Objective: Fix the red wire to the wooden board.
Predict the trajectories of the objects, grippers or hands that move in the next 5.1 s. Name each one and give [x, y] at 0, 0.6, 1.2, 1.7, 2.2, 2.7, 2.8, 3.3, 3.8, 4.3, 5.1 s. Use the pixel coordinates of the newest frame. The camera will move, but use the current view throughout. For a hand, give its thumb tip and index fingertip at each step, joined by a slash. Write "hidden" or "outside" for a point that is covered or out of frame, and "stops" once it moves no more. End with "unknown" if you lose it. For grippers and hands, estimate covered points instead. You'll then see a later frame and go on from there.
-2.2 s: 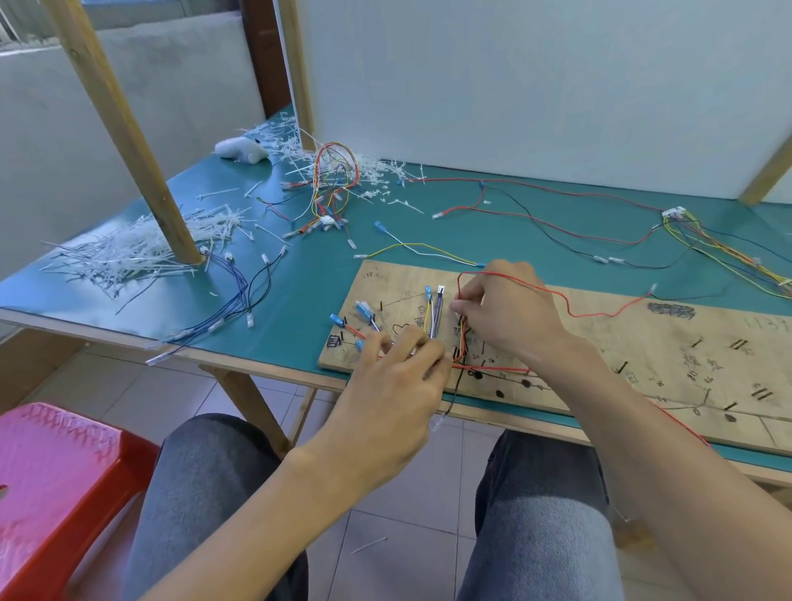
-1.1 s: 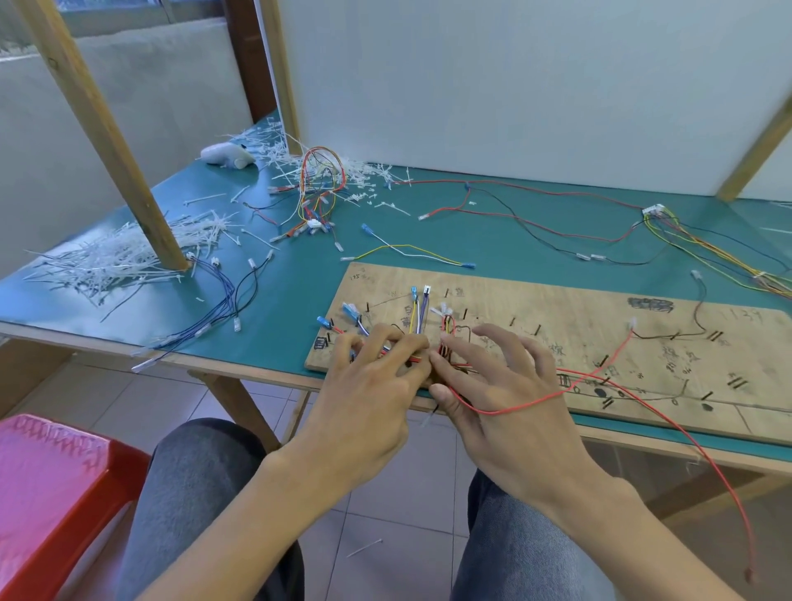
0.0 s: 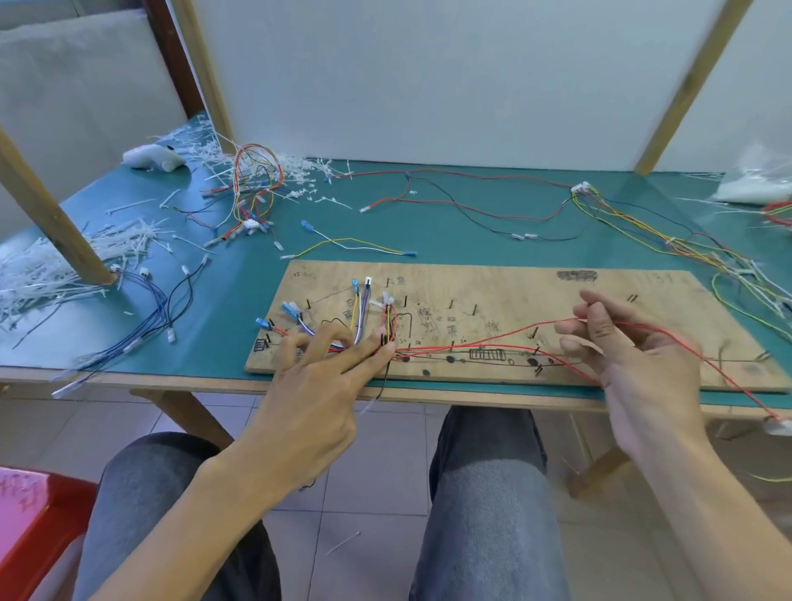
red wire with white connector: [538, 325] [535, 351] [538, 349] [514, 351] [521, 352] [515, 351] [516, 351] [521, 351] [533, 351] [526, 351] [521, 351]
left hand: [342, 395]/[383, 355] [337, 399]/[385, 351] [341, 402]/[391, 351] [341, 408]/[392, 351] [334, 419]/[381, 349] [372, 360]/[399, 304] [375, 364]/[398, 304] [343, 396]/[380, 336] [355, 403]/[389, 347] [354, 409]/[385, 339] [362, 406]/[390, 334]
right hand: [591, 309]/[582, 295] [589, 334]/[608, 341] [593, 406]/[574, 467] [519, 348]/[512, 349] [522, 376]/[537, 352] [514, 382]/[540, 352] [513, 382]/[539, 352] [565, 371]/[539, 353] [562, 355]/[545, 354] [576, 365]/[543, 343] [574, 414]/[537, 352]

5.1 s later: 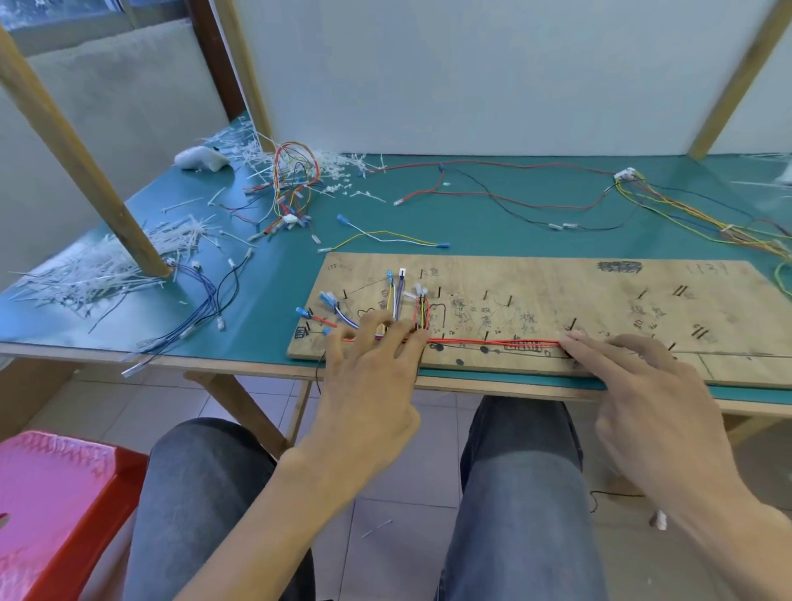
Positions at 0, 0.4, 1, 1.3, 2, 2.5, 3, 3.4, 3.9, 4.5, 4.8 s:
red wire with white connector: [557, 342] [568, 339] stops
left hand: [396, 392]/[423, 323] [441, 300]/[463, 279] [380, 299]/[425, 298] [370, 340]/[419, 324] [394, 342]/[425, 316] [408, 362]/[422, 335] [412, 364]/[421, 331] [422, 368]/[423, 329] [426, 366]/[426, 322] [418, 375]/[420, 333] [420, 378]/[420, 336]
right hand: [614, 408]/[575, 343] [611, 385]/[576, 328] [609, 371]/[590, 350] [611, 371]/[590, 351] [594, 367]/[585, 349] [597, 355]/[590, 352] [603, 349]/[595, 352] [614, 372]/[588, 351] [613, 371]/[596, 335] [602, 341]/[586, 341] [607, 348]/[579, 340]

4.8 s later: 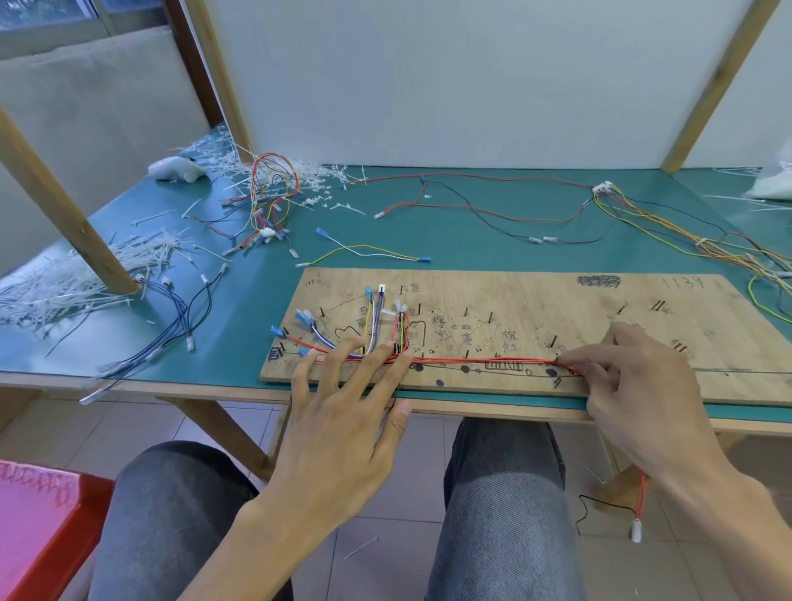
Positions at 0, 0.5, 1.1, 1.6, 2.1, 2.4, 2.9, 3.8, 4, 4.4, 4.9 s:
left hand: [399, 401]/[399, 355] [410, 376]/[405, 339] [422, 341]/[408, 324] [419, 342]/[403, 327] [419, 336]/[410, 313] [407, 341]/[407, 318] [407, 342]/[410, 318] [406, 389]/[403, 356] [405, 385]/[400, 353] [404, 386]/[397, 351] [414, 377]/[406, 345]
right hand: [588, 366]/[560, 357] [583, 381]/[571, 364] [579, 383]/[569, 366] [580, 384]/[570, 366] [581, 383]/[570, 360] [582, 375]/[572, 361] [581, 371]/[564, 365] [603, 380]/[564, 361] [599, 378]/[563, 361] [587, 376]/[565, 366] [586, 373]/[567, 353]

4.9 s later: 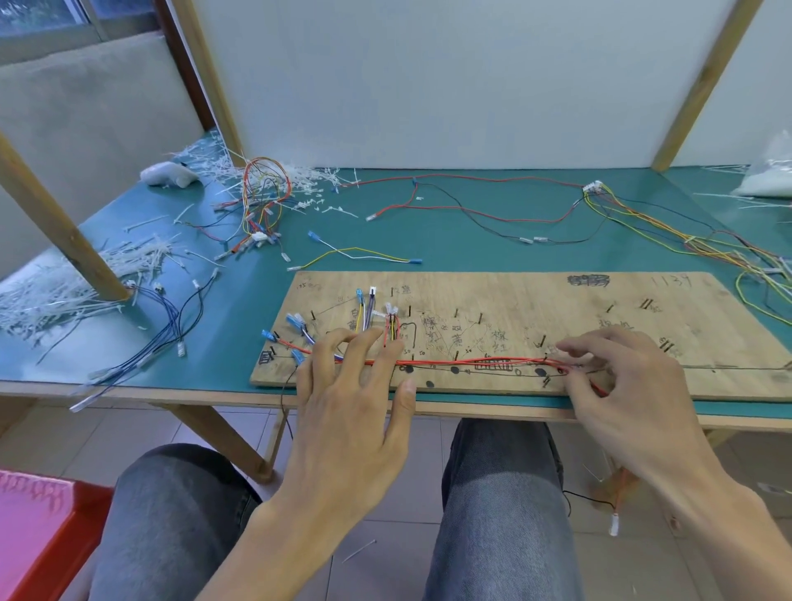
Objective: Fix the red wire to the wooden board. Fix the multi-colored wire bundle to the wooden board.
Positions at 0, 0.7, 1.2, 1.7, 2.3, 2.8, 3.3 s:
multi-colored wire bundle: [689, 240] [689, 240] [622, 190] [623, 199] [652, 129] [654, 203] outside
left hand: [403, 379]/[395, 348] [544, 313]/[531, 293] [546, 321]/[540, 310] [540, 324]/[539, 308] [544, 320]/[540, 307] [663, 214]/[665, 216] [668, 75]/[667, 104]
right hand: [575, 372]/[556, 353] [624, 264]/[612, 262] [627, 180]/[616, 184] [602, 175]/[603, 181] [654, 121]/[656, 121] [675, 187]/[681, 173] [739, 268]/[783, 298]

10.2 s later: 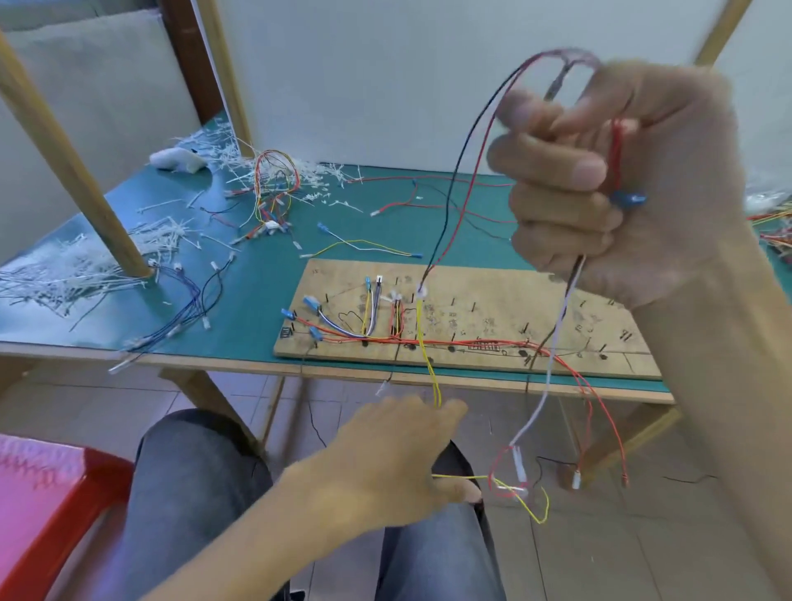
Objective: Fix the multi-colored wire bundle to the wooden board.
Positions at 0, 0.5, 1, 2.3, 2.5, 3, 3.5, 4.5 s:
multi-colored wire bundle: [563, 62] [538, 191] [476, 317] [525, 308] [536, 316] [403, 387] [418, 379] [390, 375]
left hand: [482, 491]/[461, 419] [413, 350]/[402, 387] [397, 397]/[366, 431] [320, 349]/[351, 352] [303, 377]/[321, 372] [301, 333]/[307, 323] [295, 326]/[301, 317] [281, 312]/[282, 309]

